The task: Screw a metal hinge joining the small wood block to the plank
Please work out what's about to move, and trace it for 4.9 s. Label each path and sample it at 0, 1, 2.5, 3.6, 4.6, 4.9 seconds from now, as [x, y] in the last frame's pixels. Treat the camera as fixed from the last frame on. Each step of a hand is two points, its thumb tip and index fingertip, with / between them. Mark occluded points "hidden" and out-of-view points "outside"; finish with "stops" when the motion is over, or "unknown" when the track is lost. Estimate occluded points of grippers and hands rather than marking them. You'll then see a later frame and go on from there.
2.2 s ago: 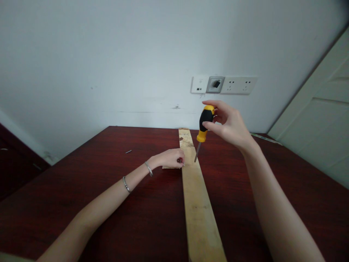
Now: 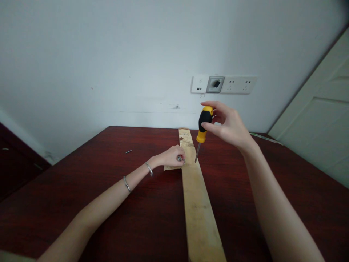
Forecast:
yellow and black screwdriver: [202, 132] [209, 137] hidden [198, 159] stops
silver screw: hidden [184, 163] [183, 164] hidden [179, 151] [149, 143]
left hand: [182, 162]/[183, 162] [182, 165]/[180, 164] [181, 163]/[182, 162] [184, 164]/[184, 157] [179, 151]/[176, 144] [150, 142]/[151, 137]
right hand: [204, 125]/[199, 106] [200, 125]/[197, 115] unknown

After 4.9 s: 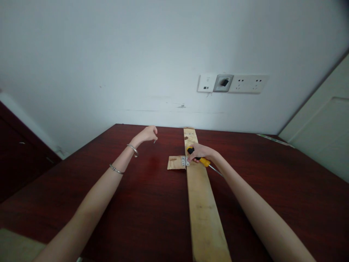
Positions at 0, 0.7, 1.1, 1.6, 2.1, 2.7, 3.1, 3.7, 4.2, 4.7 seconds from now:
yellow and black screwdriver: [203, 159] [203, 160] [209, 142] [205, 125] [200, 125] [192, 132] [192, 132] [192, 133] [191, 133] [194, 129]
silver screw: [154, 141] [147, 145] [143, 147] stops
left hand: [155, 140]/[156, 135] [143, 147]/[142, 145] [157, 149]/[159, 141] [179, 175]/[182, 157] [178, 173]/[180, 160] stops
right hand: [189, 162]/[193, 159] [187, 161]/[191, 158] [200, 135]/[199, 129] [201, 119]/[206, 105] [197, 119]/[203, 102] [188, 126]/[193, 112] [189, 126]/[194, 112] [189, 126]/[194, 111] [188, 127]/[192, 111] [192, 124]/[197, 106]

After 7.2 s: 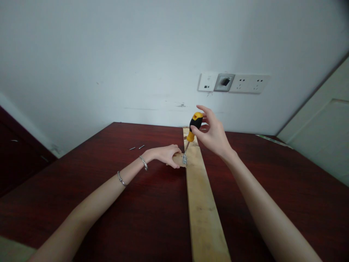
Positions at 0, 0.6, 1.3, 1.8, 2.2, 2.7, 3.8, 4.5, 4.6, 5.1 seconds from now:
right hand: [192, 128]/[193, 110] [189, 129]/[191, 112] [191, 126]/[196, 107] [195, 125]/[200, 104] [193, 127]/[197, 106] [192, 128]/[195, 109] [191, 129]/[195, 111] [191, 126]/[198, 109] [192, 125]/[198, 110] [193, 125]/[197, 107]

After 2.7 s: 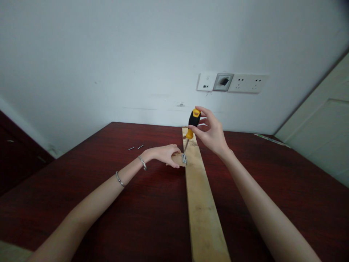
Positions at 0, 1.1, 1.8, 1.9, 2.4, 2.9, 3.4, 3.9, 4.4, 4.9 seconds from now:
yellow and black screwdriver: [191, 130] [190, 131] [194, 132] [194, 132] [193, 131] [195, 130] [196, 130] [197, 129] [198, 129] [208, 124]
right hand: [191, 127]/[194, 109] [190, 129]/[193, 111] [190, 126]/[197, 109] [191, 125]/[196, 110] [192, 125]/[195, 106] [194, 124]/[196, 106] [193, 125]/[197, 104] [195, 124]/[199, 104] [197, 123]/[201, 102] [207, 118]/[215, 95]

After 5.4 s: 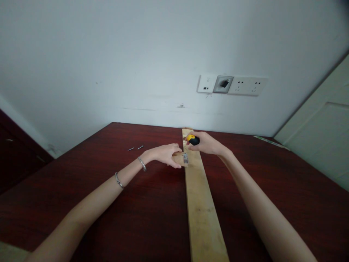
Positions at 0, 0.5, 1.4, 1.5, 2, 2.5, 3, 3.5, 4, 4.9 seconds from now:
yellow and black screwdriver: [194, 140] [190, 147] [193, 142] [195, 141] [196, 140] [197, 140] [194, 140] [191, 140] [207, 134] [211, 135]
small wood block with metal hinge: [179, 159] [179, 158] [179, 161] [178, 163] [178, 165] stops
silver screw: [184, 154] [184, 153] [188, 150] [189, 148] [189, 147] [188, 146] [183, 147] [183, 145] [150, 144] [118, 160]
left hand: [180, 169]/[181, 156] [180, 169]/[182, 156] [180, 172]/[183, 158] [180, 173]/[182, 159] [178, 176]/[182, 158] [179, 155]/[181, 148] [182, 153]/[184, 151] [184, 150]/[185, 149] [150, 145]/[149, 147] [121, 160]/[117, 161]
right hand: [190, 147]/[187, 143] [187, 154]/[184, 150] [191, 149]/[187, 145] [192, 148]/[188, 144] [192, 146]/[188, 142] [190, 146]/[189, 142] [187, 147]/[185, 143] [185, 146]/[185, 143] [192, 137]/[195, 135] [194, 136]/[200, 135]

